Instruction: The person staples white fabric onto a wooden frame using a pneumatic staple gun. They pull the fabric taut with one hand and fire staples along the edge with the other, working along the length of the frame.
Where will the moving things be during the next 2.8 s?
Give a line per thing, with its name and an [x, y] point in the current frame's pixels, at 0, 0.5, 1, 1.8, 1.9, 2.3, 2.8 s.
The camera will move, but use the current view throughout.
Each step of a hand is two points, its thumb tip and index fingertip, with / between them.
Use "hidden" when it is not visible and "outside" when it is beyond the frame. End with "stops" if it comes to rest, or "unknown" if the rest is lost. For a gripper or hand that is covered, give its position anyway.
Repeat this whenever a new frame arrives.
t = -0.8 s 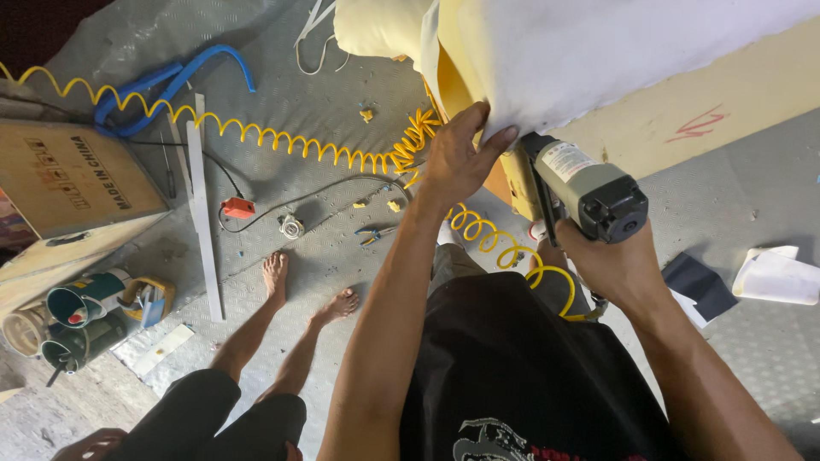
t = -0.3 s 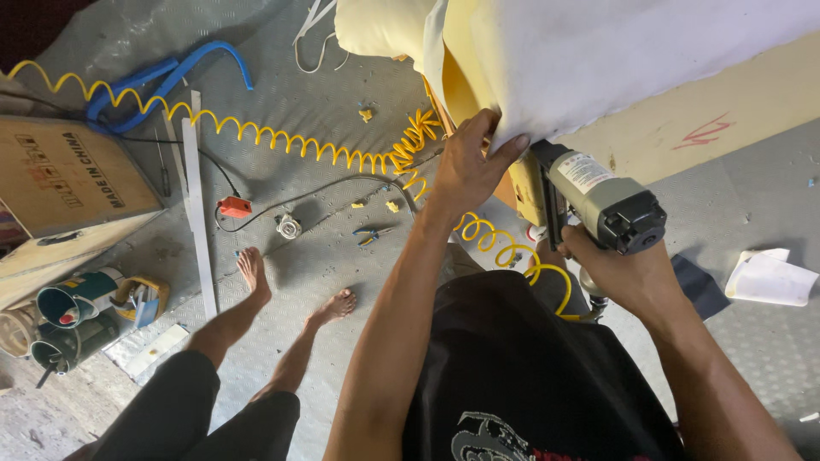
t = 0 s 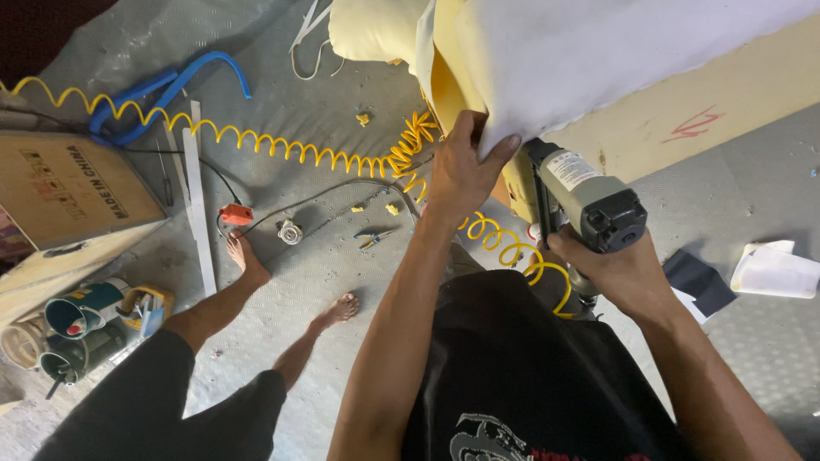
grey pneumatic staple gun: [580, 200] [588, 199] [576, 195] [584, 196] [586, 199] [588, 204] [614, 214]
white fabric sheet: [615, 56] [604, 69] [596, 73] [598, 66] [600, 67] [608, 60] [609, 63]
left hand: [519, 137]/[491, 128] [517, 131]/[492, 118] [516, 134]/[503, 109] [513, 144]/[496, 124] [513, 147]/[498, 126] [514, 149]/[504, 130] [515, 150]/[482, 113]
right hand: [555, 237]/[561, 223] [566, 228]/[566, 214] [556, 222]/[562, 207] [562, 226]/[568, 203] [562, 228]/[567, 205] [563, 233]/[565, 221] [582, 248]/[590, 255]

